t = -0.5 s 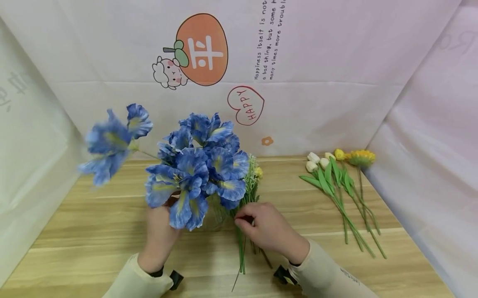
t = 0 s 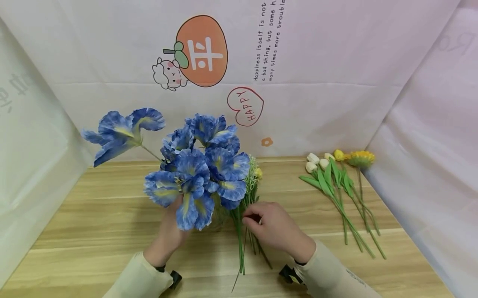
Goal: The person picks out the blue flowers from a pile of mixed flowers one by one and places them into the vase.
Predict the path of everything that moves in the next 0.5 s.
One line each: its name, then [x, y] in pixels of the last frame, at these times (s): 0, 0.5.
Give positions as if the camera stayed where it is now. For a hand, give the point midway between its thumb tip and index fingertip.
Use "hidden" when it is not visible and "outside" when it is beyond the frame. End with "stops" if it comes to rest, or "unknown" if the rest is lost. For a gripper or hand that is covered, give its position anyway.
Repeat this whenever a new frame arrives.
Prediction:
right hand: [247, 221] [267, 212]

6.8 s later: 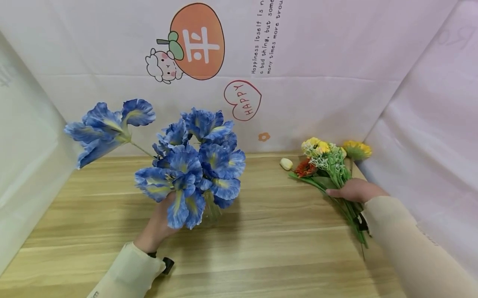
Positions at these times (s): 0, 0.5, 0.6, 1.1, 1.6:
long-stemmed blue iris: [107, 129] [131, 112] [138, 106] [193, 96] [211, 97]
glass vase with blue flowers: hidden [205, 200] [205, 201] [228, 203] [232, 209]
right hand: [341, 193] [310, 189] [303, 193] [248, 208] [240, 224]

